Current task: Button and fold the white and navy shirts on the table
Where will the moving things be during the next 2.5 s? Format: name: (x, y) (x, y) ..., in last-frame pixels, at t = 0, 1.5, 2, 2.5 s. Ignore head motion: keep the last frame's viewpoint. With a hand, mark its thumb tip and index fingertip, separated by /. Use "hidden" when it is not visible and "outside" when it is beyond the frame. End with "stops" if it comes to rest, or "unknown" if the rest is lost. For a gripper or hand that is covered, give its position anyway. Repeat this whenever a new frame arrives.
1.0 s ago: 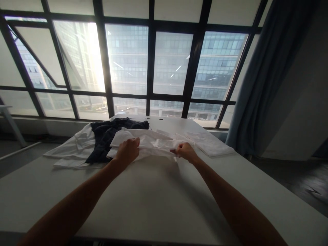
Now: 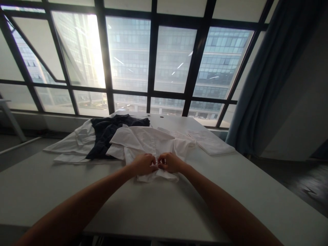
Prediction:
left hand: (157, 167)/(155, 165) (151, 158)/(144, 162) (150, 157)/(149, 158) unknown
right hand: (160, 166)/(158, 164) (154, 179)/(149, 176) unknown

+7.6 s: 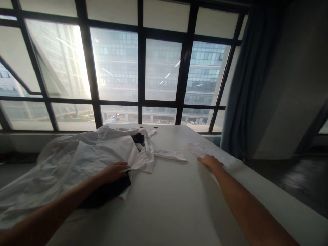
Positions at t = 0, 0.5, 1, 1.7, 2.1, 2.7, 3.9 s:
white button-up shirt: (87, 161) (81, 165) stops
pinkish-white long-sleeved shirt: (215, 154) hidden hidden (183, 228) (176, 239) (169, 239) outside

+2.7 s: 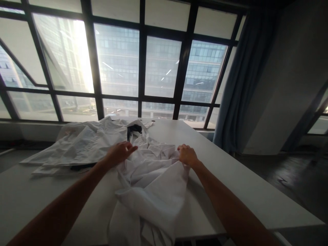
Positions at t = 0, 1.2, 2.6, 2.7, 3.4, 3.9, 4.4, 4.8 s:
pinkish-white long-sleeved shirt: (154, 184) (153, 193) (152, 193) (151, 194) (151, 191) (151, 188) (161, 175) (163, 183)
left hand: (136, 148)/(130, 152) (152, 160)/(152, 161) (150, 162)/(149, 164) (151, 162)/(149, 164) (148, 169)/(147, 159) (143, 174)/(138, 154) (142, 168)/(144, 158) (143, 180)/(148, 186)
right hand: (179, 157)/(177, 151) (157, 162)/(155, 160) (154, 162)/(155, 161) (155, 161)/(156, 157) (173, 150)/(169, 144) (165, 176)/(164, 175) (187, 143)/(183, 141) (151, 173)/(153, 171)

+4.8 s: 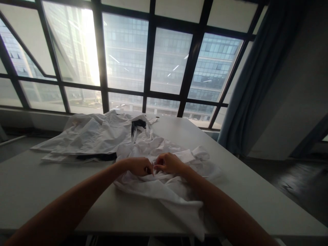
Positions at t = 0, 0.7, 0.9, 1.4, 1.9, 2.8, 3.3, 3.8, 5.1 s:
pinkish-white long-sleeved shirt: (167, 179) (167, 179) (168, 180) (168, 179) (168, 180) (167, 186) (173, 172) (166, 185) (103, 129)
left hand: (148, 175)/(152, 180) (157, 158)/(154, 163) (156, 159)/(156, 162) (157, 157)/(156, 160) (158, 158)/(158, 160) (152, 164)/(142, 172) (157, 157)/(156, 151) (150, 158)/(148, 148) (134, 133)/(129, 128)
right hand: (155, 168)/(157, 166) (160, 157)/(158, 160) (161, 158)/(160, 161) (162, 156)/(163, 159) (161, 156)/(163, 159) (179, 166)/(178, 167) (70, 235)/(75, 220) (166, 157)/(169, 157) unknown

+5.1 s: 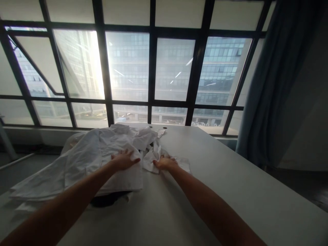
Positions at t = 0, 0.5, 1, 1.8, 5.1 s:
pinkish-white long-sleeved shirt: (100, 157) (100, 155) (100, 159) (100, 159) (185, 222)
left hand: (139, 158)/(133, 150) (132, 158)/(130, 151) (149, 169)/(150, 169) (153, 185)/(151, 184) (137, 154)/(134, 151)

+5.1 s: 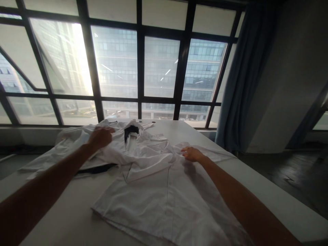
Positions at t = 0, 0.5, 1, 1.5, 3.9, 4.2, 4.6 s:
pinkish-white long-sleeved shirt: (164, 186) (163, 195) (162, 197) (163, 191) (160, 176) stops
left hand: (125, 137)/(124, 135) (136, 191)/(141, 166) (159, 190)/(155, 184) (170, 218)/(167, 200) unknown
right hand: (183, 156)/(181, 151) (175, 168)/(175, 155) (166, 159)/(169, 153) (167, 164)/(168, 156) (188, 144)/(187, 140) (165, 146)/(166, 144) (165, 153)/(167, 149)

